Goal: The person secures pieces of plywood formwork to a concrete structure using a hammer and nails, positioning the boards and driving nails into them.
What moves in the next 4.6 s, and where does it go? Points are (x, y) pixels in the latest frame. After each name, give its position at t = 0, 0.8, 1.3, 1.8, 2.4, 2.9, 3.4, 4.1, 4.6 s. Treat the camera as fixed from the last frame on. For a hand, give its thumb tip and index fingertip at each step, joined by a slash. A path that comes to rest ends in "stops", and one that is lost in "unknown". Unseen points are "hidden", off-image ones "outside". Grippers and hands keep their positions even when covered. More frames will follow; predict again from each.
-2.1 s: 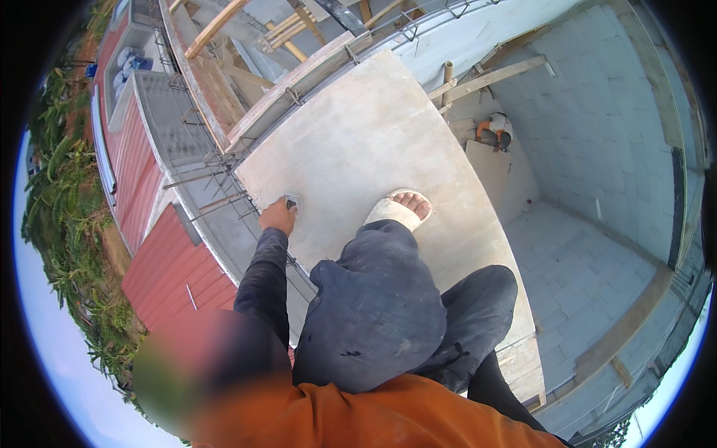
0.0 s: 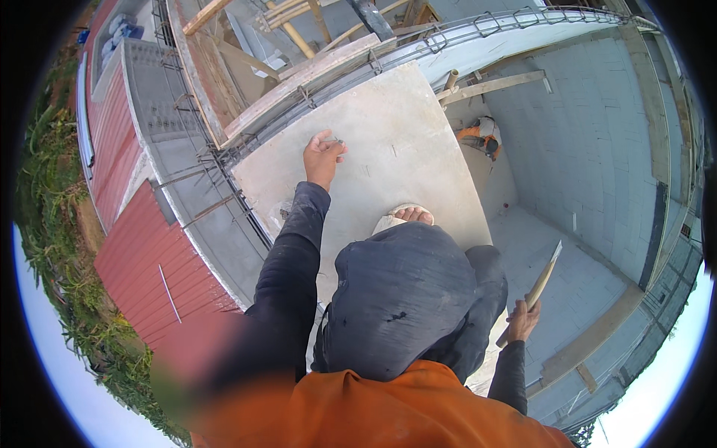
hatchet with wooden handle: (542, 280) (434, 121) (380, 122) (380, 119) (369, 116) (377, 123) (378, 124) (396, 119) (475, 161)
steel nail: (334, 142) (338, 106) (343, 106) (343, 108) hidden hidden hidden hidden hidden
left hand: (341, 142)/(335, 134) (343, 109)/(340, 103) (345, 109)/(342, 103) (344, 112)/(340, 100) (341, 132)/(332, 106) (340, 134)/(331, 106) (343, 133)/(334, 104) (340, 132)/(333, 105) (382, 155)/(387, 152)
right hand: (520, 302)/(526, 298) (444, 172)/(454, 170) (399, 157)/(416, 151) (397, 155)/(414, 152) (384, 147)/(404, 151) (389, 154)/(407, 156) (389, 151)/(411, 153) (411, 146)/(431, 158) (474, 198)/(471, 209)

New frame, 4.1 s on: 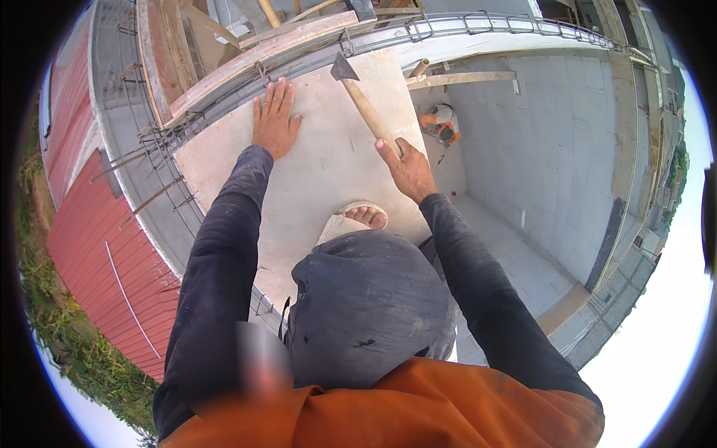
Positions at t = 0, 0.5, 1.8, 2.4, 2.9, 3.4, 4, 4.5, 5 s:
hatchet with wooden handle: (364, 109) (442, 165) (493, 116) (449, 143) (436, 111) (416, 92) (426, 85) (424, 81) (421, 98)
steel nail: hidden hidden (332, 120) (372, 61) (381, 58) (383, 61) hidden hidden hidden
left hand: (299, 115)/(295, 84) (342, 145)/(347, 142) (336, 117)/(335, 118) (377, 62)/(375, 62) (385, 59)/(384, 57) (384, 64)/(382, 59) (377, 94)/(374, 67) (369, 121)/(361, 76) unknown
right hand: (377, 143)/(394, 155) (436, 205)/(430, 213) (474, 116)/(467, 124) (444, 166)/(439, 164) (427, 161)/(437, 148) (420, 142)/(432, 131) (429, 128)/(443, 130) (423, 120)/(437, 128) (412, 128)/(422, 136)

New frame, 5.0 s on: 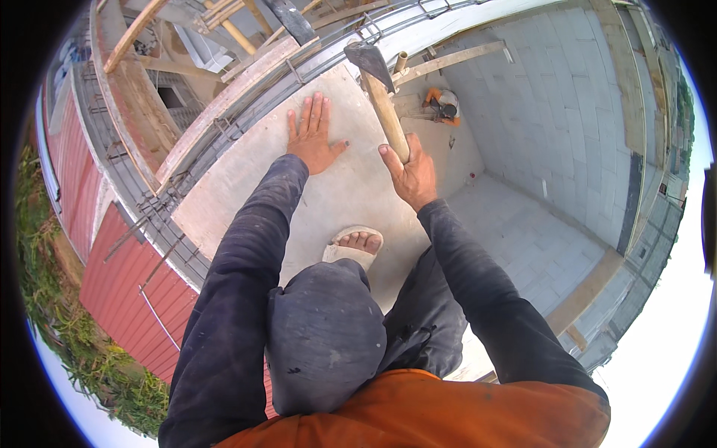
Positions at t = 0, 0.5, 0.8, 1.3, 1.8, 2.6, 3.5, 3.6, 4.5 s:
hatchet with wooden handle: (384, 110) (377, 113) (435, 168) (462, 233) (425, 217) (437, 221) (413, 189) (416, 187) (418, 196)
steel nail: hidden hidden hidden hidden (386, 247) (381, 142) (386, 150) (386, 147) hidden
right hand: (379, 147)/(398, 148) (382, 150)/(404, 154) (431, 205)/(437, 216) (446, 266)/(442, 267) (392, 248)/(387, 248) (416, 246)/(411, 237) (413, 226)/(422, 223) (414, 228)/(423, 223) (420, 233)/(427, 223)

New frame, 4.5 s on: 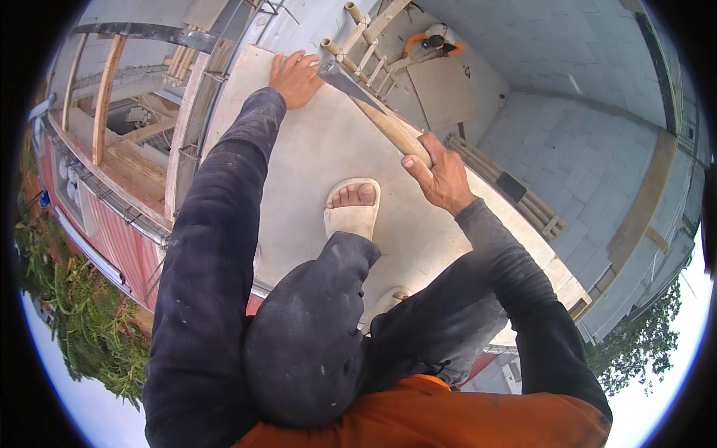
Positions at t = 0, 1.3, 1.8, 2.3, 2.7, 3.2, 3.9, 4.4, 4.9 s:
hatchet with wooden handle: (384, 121) (386, 110) (400, 114) (403, 116) (468, 154) (497, 207) (483, 210) (476, 219) (476, 225)
left hand: (321, 78)/(321, 72) (328, 77)/(326, 72) (275, 101)/(271, 82) (252, 248)/(247, 248) (247, 239)/(239, 241) (247, 231)/(235, 222) (220, 247)/(216, 246) (221, 260)/(220, 260) (216, 261)/(213, 261)
right hand: (400, 160)/(416, 147) (407, 144)/(425, 141) (416, 145)/(438, 140) (430, 144)/(447, 153) (488, 186)/(496, 197) (502, 233)/(491, 243) (482, 234)/(482, 238) (476, 241)/(478, 246) (474, 245)/(478, 249)

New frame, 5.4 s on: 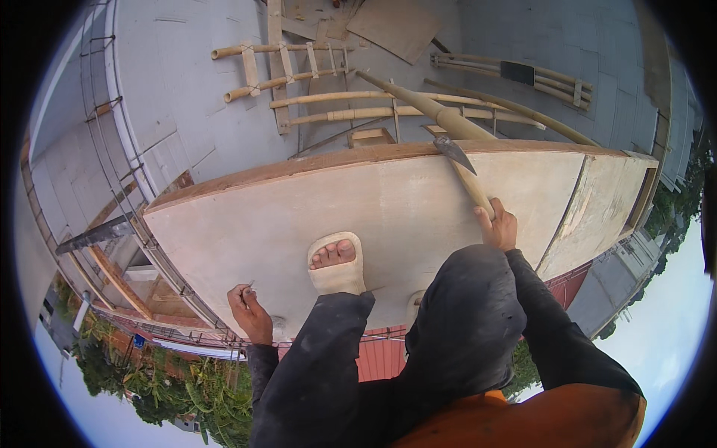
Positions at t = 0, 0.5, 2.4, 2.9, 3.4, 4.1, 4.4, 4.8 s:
hatchet with wooden handle: (468, 179) (474, 169) (444, 168) (397, 189) (396, 180) (395, 170) (396, 165) (390, 160)
bunch of steel nails: (249, 288) (330, 227) (419, 217) stops
left hand: (245, 291)/(248, 289) (323, 230)/(324, 225) (334, 167)/(333, 158) (337, 169)/(332, 161) (337, 168)/(333, 158) (308, 165)/(303, 141) stops
right hand: (475, 208)/(488, 202) (478, 201)/(488, 199) (457, 211)/(461, 200) (424, 222)/(443, 203) (425, 212)/(447, 192) (425, 203)/(446, 182) (424, 196)/(445, 176) (422, 195)/(444, 175)

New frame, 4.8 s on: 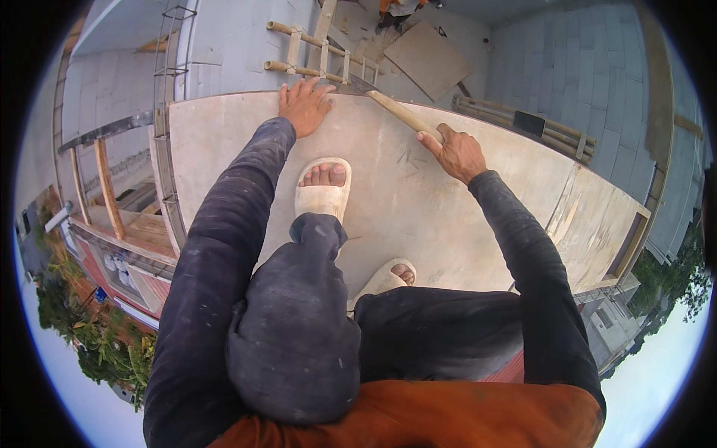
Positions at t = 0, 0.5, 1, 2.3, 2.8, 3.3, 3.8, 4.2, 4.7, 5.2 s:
hatchet with wooden handle: (397, 109) (399, 122) (475, 147) (503, 162) (489, 174) (482, 165) (487, 162) (491, 161) (494, 169) (501, 182)
steel nail: hidden hidden hidden (467, 176) (478, 115) (477, 123) (476, 123) (475, 120) hidden hidden
left hand: (329, 102)/(329, 86) (329, 102)/(327, 84) (381, 159)/(384, 148) (467, 177)/(463, 172) (479, 119)/(477, 113) (477, 126)/(477, 118) (474, 127)/(475, 118) (474, 125)/(475, 116) (457, 98)/(434, 99) (454, 97)/(433, 99)
right hand: (418, 139)/(440, 137) (419, 146)/(443, 141) (481, 177)/(480, 187) (474, 179)/(465, 182) (465, 209)/(461, 207) (471, 199)/(476, 197) (483, 197)/(482, 203) (486, 195)/(484, 202) (491, 201)/(484, 203) (492, 202)/(485, 201)

